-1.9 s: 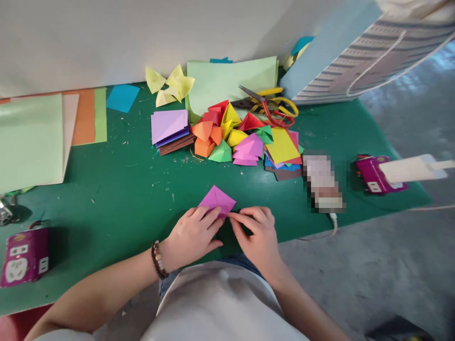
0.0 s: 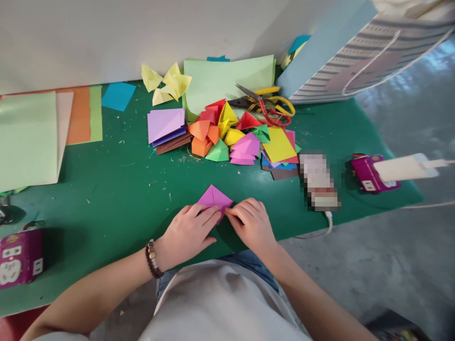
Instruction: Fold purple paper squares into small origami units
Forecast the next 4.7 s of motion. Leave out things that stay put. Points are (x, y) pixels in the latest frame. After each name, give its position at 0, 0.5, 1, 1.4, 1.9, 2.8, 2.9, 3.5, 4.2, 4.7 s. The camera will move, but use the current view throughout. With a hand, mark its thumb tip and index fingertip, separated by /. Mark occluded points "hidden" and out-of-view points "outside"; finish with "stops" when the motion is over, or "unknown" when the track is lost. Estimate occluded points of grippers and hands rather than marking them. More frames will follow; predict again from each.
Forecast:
folded purple origami paper: (215, 202) (215, 203) (221, 200) (206, 160) (199, 163) (198, 163) (201, 164) (203, 170) (198, 171) (196, 177)
left hand: (215, 239)/(222, 214) (215, 239)/(222, 214) (213, 216)/(217, 202) (197, 164)/(192, 145) (187, 156)/(184, 153) (190, 161)/(187, 159) (200, 169)/(193, 157) (191, 163)/(196, 158) (197, 167)/(196, 154) (192, 168)/(192, 164)
right hand: (228, 211)/(229, 217) (229, 216)/(228, 217) (234, 193)/(233, 194) (212, 143)/(205, 136) (212, 158)/(204, 138) (211, 161)/(202, 147) (213, 157)/(205, 148) (224, 164)/(210, 165) (216, 164)/(202, 160) (208, 174)/(199, 161)

